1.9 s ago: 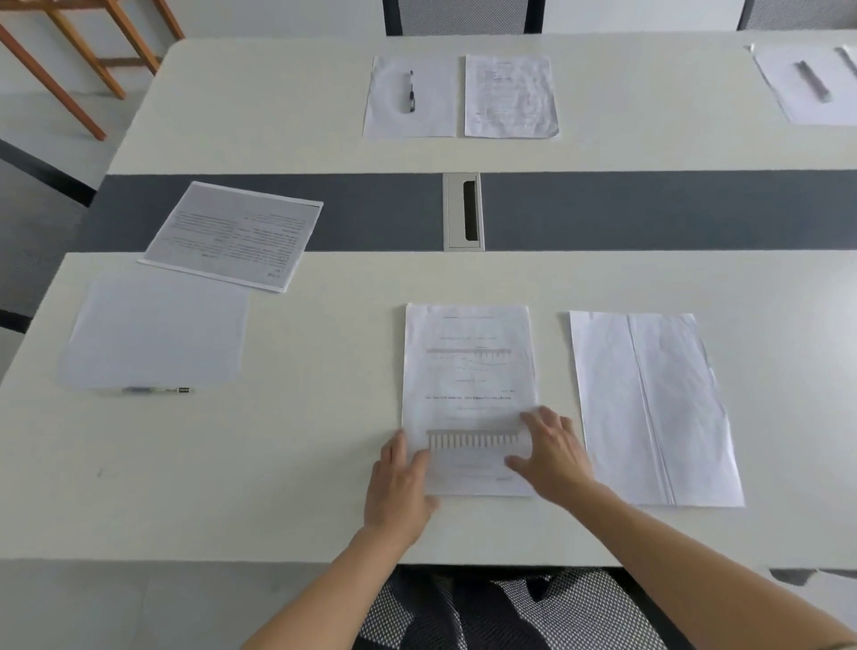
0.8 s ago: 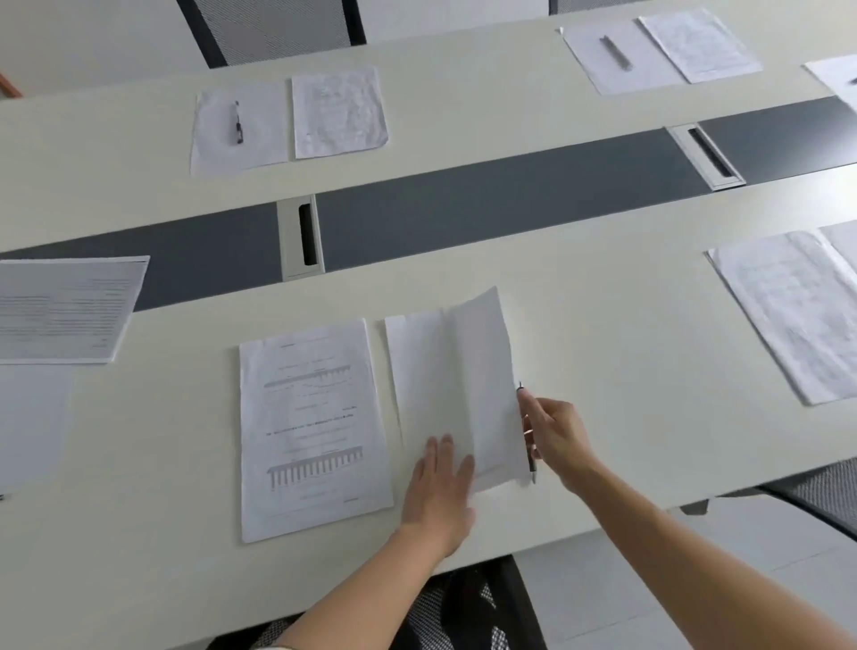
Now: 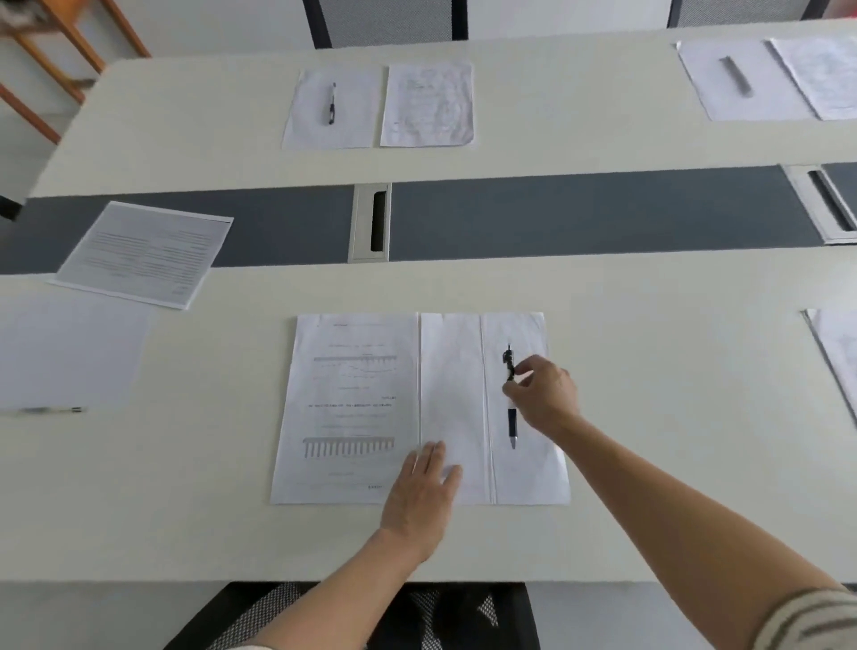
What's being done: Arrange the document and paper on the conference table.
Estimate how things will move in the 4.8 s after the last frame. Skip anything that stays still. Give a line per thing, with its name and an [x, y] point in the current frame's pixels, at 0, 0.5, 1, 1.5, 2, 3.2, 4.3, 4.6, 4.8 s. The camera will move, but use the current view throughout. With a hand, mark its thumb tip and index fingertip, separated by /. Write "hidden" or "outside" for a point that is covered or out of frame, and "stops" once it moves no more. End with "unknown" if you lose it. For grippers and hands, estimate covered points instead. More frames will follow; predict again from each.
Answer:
creased blank paper sheet: [490, 406] [499, 400] [512, 388] stops
left hand: [439, 488]/[458, 449] [447, 483]/[465, 449] [421, 488]/[424, 464] outside outside outside outside outside [8, 262]/[47, 248]
right hand: [510, 383]/[514, 372] [506, 399]/[509, 391] [497, 421]/[499, 411] [354, 628]/[348, 630] outside outside outside outside outside

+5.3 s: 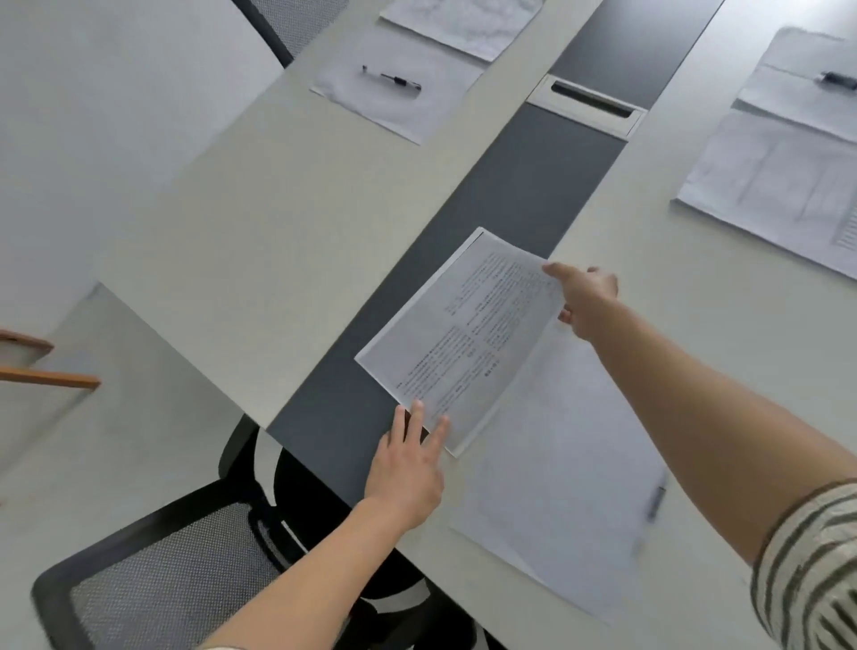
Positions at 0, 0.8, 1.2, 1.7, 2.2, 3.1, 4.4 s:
document with dense printed text: [462, 338] [410, 338] [411, 308] [393, 336] [372, 309] stops
smooth blank paper sheet: [562, 476] [562, 476] [562, 476] [562, 476] [562, 476] [568, 468] [501, 390]
slim white pen: [652, 513] [652, 513] [652, 513] [652, 513] [660, 506] [675, 493] [521, 375]
left hand: [434, 461]/[440, 406] [334, 339]/[333, 312] [301, 349]/[290, 327] [341, 423]/[331, 375] [329, 387]/[319, 355] [467, 518]/[491, 476] [409, 464]/[425, 422]
right hand: [540, 264]/[566, 275] [440, 358]/[430, 332] [430, 335]/[427, 335] [426, 366]/[467, 332] [395, 353]/[403, 307] [670, 532]/[678, 516] [506, 388]/[523, 407]

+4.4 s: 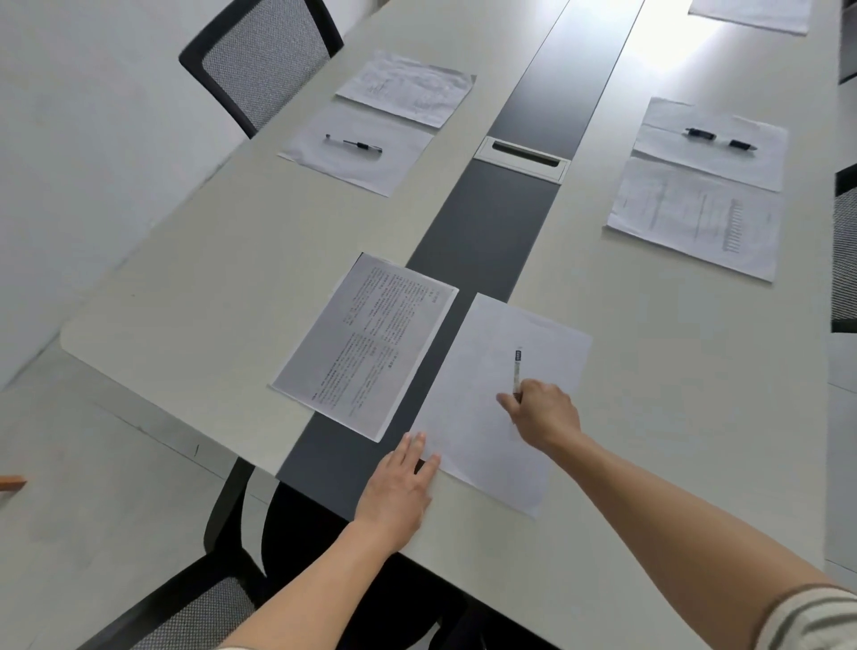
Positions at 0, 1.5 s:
slim white pen: [517, 381] [506, 401]
left hand: [429, 481]/[436, 439] [429, 488]/[432, 458]
right hand: [506, 393]/[524, 409] [513, 413]/[522, 408]

